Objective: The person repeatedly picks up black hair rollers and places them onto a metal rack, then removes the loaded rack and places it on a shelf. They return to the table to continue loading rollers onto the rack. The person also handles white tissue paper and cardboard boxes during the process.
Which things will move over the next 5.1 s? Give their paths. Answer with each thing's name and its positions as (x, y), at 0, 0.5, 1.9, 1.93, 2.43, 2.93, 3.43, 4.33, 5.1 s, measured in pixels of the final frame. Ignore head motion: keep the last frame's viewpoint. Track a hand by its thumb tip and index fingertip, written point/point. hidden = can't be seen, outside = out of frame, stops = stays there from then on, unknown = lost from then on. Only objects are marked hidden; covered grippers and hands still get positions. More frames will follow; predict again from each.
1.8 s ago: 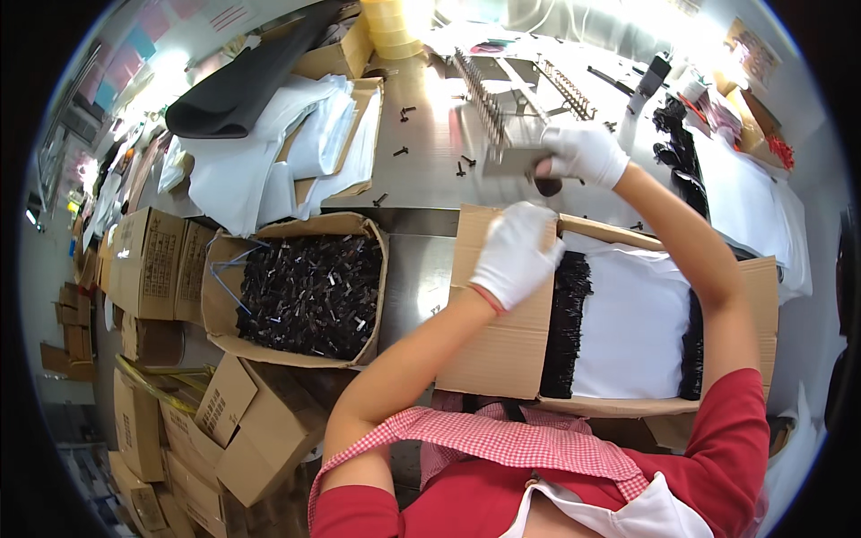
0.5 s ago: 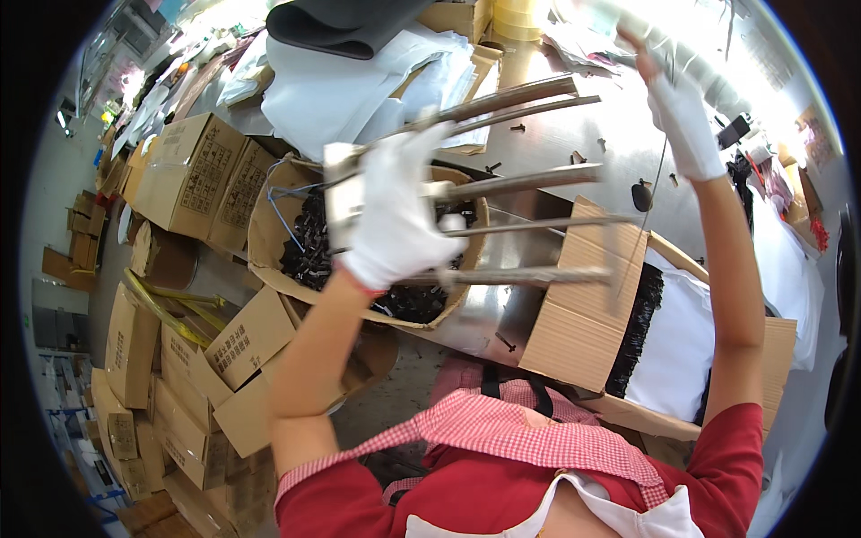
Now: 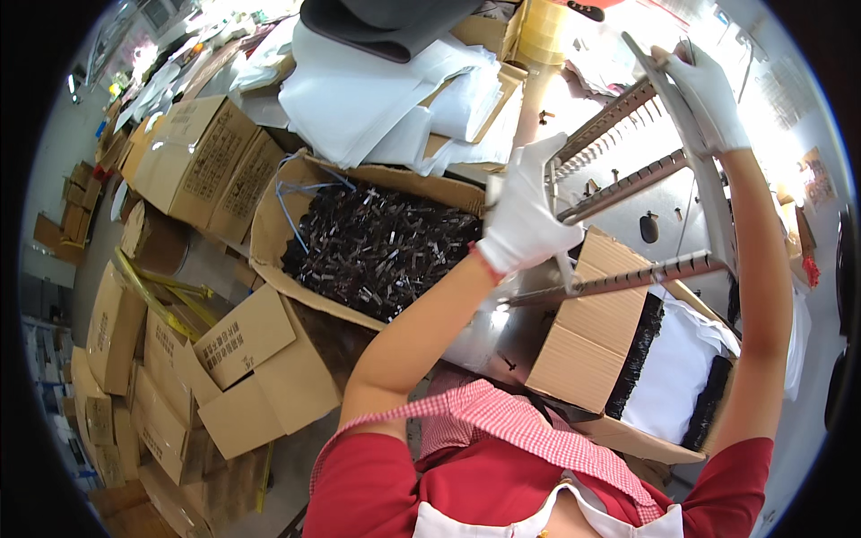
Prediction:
empty metal rack: (622, 188) (424, 251) (669, 525) outside (468, 525) (472, 520) (453, 534) hidden hidden
metal rack with rows of dark lenses: hidden hidden hidden hidden hidden hidden hidden (384, 517) (813, 407)
thin metal retaining wire: (686, 215) (700, 280) hidden hidden hidden hidden hidden hidden hidden
left hand: (568, 218)/(558, 140) (373, 289)/(393, 224) (636, 469)/(679, 498) (624, 487)/(659, 521) (500, 483)/(515, 497) (448, 464)/(463, 464) (461, 490)/(473, 489) (529, 503)/(533, 500) unknown
right hand: (650, 53)/(654, 69) (768, 245)/(760, 244) (618, 482)/(657, 477) (609, 494)/(646, 495) (457, 511)/(449, 514) (457, 500)/(455, 507) (446, 501)/(443, 497) (368, 524)/(364, 526) (762, 439)/(766, 432)

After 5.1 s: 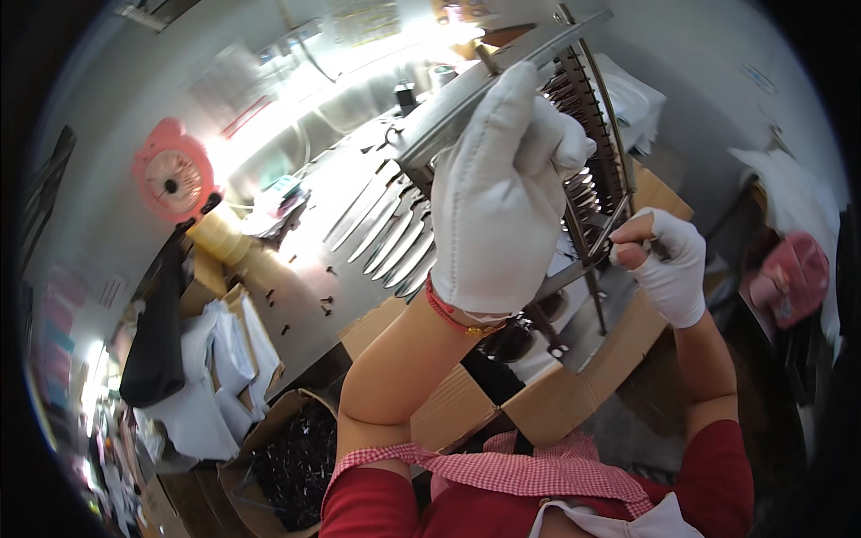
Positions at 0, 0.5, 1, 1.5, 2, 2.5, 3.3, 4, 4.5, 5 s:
metal rack with rows of dark lenses: (538, 208) (432, 135) (396, 143) (386, 181) (398, 202) stops
single dark lens: (383, 265) (383, 265) (383, 265) (383, 265) (383, 265) (381, 270) (287, 318) hidden hidden hidden
small black plastic clip: hidden (565, 254) (565, 254) (565, 254) (565, 254) (546, 258) hidden hidden hidden hidden
left hand: (609, 163)/(594, 114) (337, 50)/(357, 48) (357, 138)/(357, 117) (395, 269)/(359, 270) (370, 291)/(362, 298) (389, 282)/(371, 287) (277, 325)/(284, 315) (291, 484)/(296, 479) (419, 304)/(412, 305) (477, 308)/(443, 301)
right hand: (609, 257)/(611, 237) (462, 4)/(437, 22) (431, 58)/(417, 66) (441, 192)/(441, 186) (500, 215)/(500, 196) (548, 265)/(547, 261) (428, 228)/(418, 227) (438, 314)/(430, 298) (470, 289)/(464, 269) (485, 194)/(489, 170)

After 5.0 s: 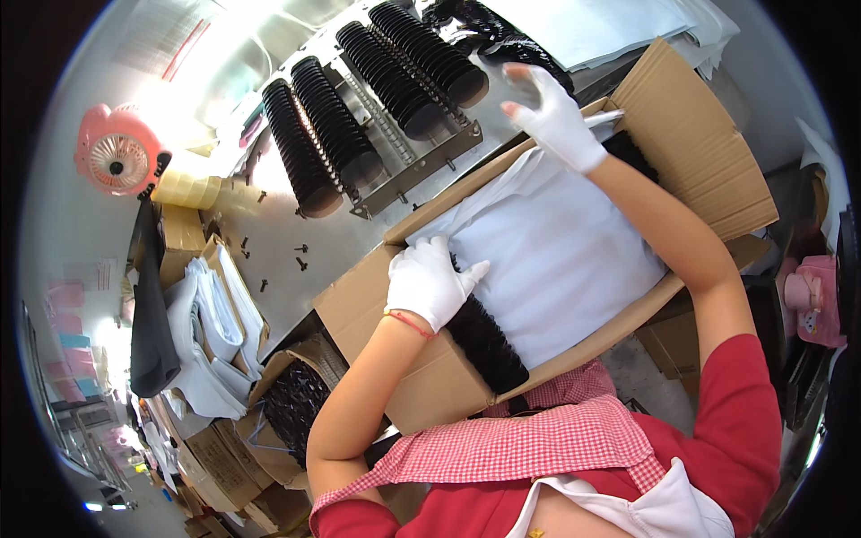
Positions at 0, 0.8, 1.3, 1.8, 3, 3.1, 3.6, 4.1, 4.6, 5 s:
metal rack with rows of dark lenses: (374, 118) (357, 114) (356, 116) (352, 120) (343, 128) (344, 130) (329, 131) (341, 130) (326, 132) (340, 132)
stack of dark lenses: hidden (424, 188) (434, 175) (444, 193) (429, 178) (428, 179) (428, 201) (431, 182) (417, 205) (418, 191)
left hand: (482, 265)/(440, 250) (418, 195)/(409, 179) (427, 180)/(420, 165) (434, 168)/(426, 153) (423, 189)/(421, 176) (423, 189)/(421, 174) (383, 168)/(402, 152) (434, 186)/(428, 176) (381, 171)/(386, 157) (427, 181)/(417, 172)
right hand: (501, 108)/(508, 72) (428, 137)/(420, 110) (436, 117)/(422, 95) (452, 119)/(444, 74) (408, 92)/(389, 76) (407, 97)/(385, 79) (423, 204)/(394, 158) (403, 76)/(381, 57) (391, 91)/(360, 72) (398, 53)/(409, 22)

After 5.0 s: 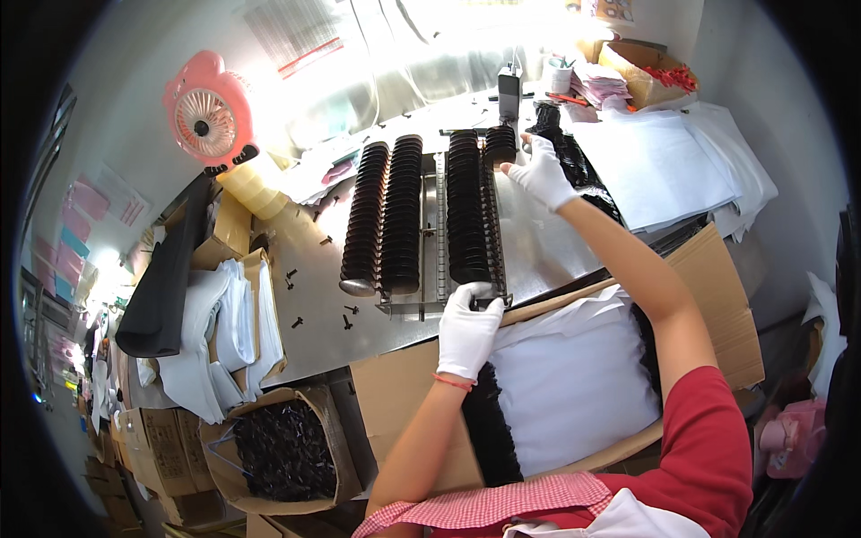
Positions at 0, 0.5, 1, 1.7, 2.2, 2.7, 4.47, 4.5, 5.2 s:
metal rack with rows of dark lenses: (430, 222) (427, 226) (428, 223) (428, 223) (428, 223) (428, 223) (431, 220) (427, 219) (404, 235)
stack of dark lenses: (483, 304) (488, 305) (469, 301) (479, 328) (495, 323) (610, 351) hidden hidden hidden
stack of dark lenses: hidden hidden hidden hidden hidden hidden (400, 267) (391, 288) (425, 311)
left hand: (494, 298)/(486, 287) (491, 309)/(490, 296) (456, 272)/(461, 259) (476, 305)/(458, 285) (482, 295)/(469, 276) (596, 344)/(605, 323) (417, 298)/(404, 295) (420, 300)/(407, 296) (436, 309)/(427, 301)
right hand: (502, 170)/(519, 143) (487, 166)/(477, 145) (487, 202)/(467, 180) (485, 141)/(485, 141) (515, 197)/(514, 190) (606, 364)/(618, 335) (397, 282)/(384, 261) (394, 286)/(375, 266) (402, 250)/(421, 206)

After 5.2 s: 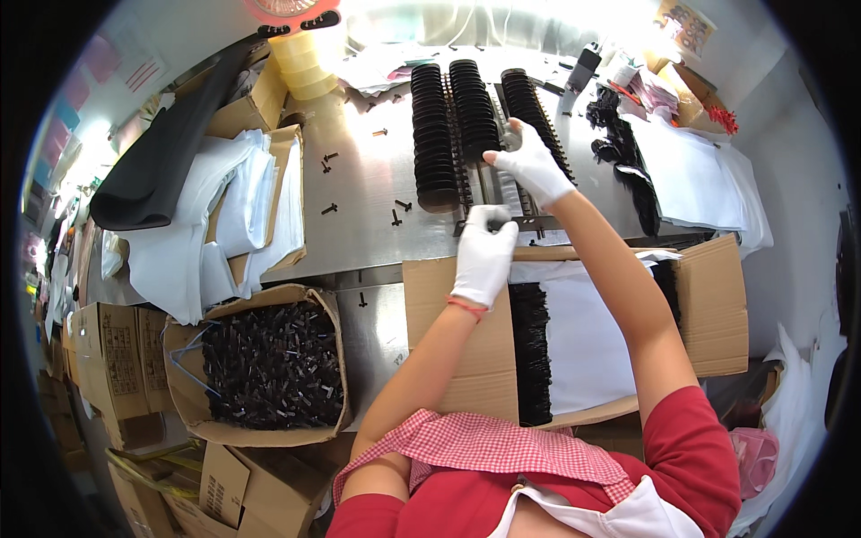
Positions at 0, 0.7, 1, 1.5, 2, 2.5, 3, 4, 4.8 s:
stack of dark lenses: (495, 223) (507, 217) (511, 228) (512, 223) (514, 218) hidden hidden (509, 210) (636, 309)
left hand: (509, 224)/(498, 215) (508, 208)/(506, 197) (514, 198)/(511, 195) (511, 234)/(514, 229) (491, 179)/(481, 169) (512, 234)/(510, 227) (505, 234)/(508, 221) (499, 187)/(492, 181) (626, 293)/(637, 287)
right hand: (485, 158)/(503, 127) (491, 156)/(471, 124) (506, 154)/(505, 132) (465, 124)/(457, 94) (492, 154)/(471, 133) (458, 90)/(461, 72) (459, 79)/(441, 58) (453, 81)/(457, 83) (634, 319)/(633, 290)

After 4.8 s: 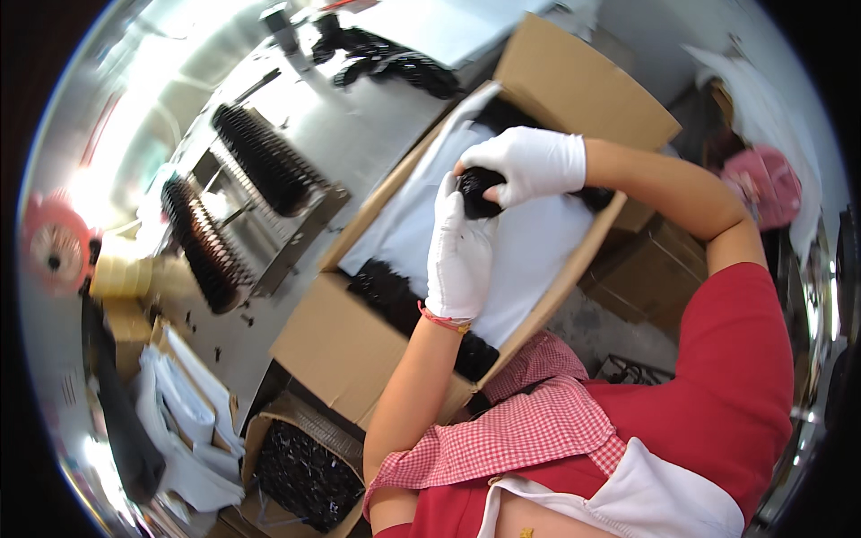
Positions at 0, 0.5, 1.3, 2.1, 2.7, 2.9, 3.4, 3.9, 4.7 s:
metal rack with rows of dark lenses: (249, 208) (249, 208) (249, 208) (249, 208) (251, 200) (249, 199) (242, 191) (246, 199) (241, 199)
stack of dark lenses: (479, 191) (576, 199) hidden hidden hidden hidden hidden hidden hidden
stack of dark lenses: hidden hidden (219, 284) (225, 288) (285, 242) (286, 243) (258, 288) (284, 254) (274, 231)
left hand: (440, 197)/(461, 169) (463, 227)/(463, 204) (238, 286)/(200, 273) (242, 298)/(231, 295) (230, 259)/(207, 254) (234, 256)/(224, 253) (247, 276)/(239, 250) (212, 241)/(201, 241) (196, 250)/(179, 239)
right hand: (488, 199)/(461, 174) (571, 234)/(571, 228) (442, 274)/(429, 253) (285, 281)/(257, 236) (290, 258)/(271, 247) (291, 262)/(270, 250) (256, 302)/(221, 266) (291, 270)/(267, 257) (278, 256)/(251, 231)

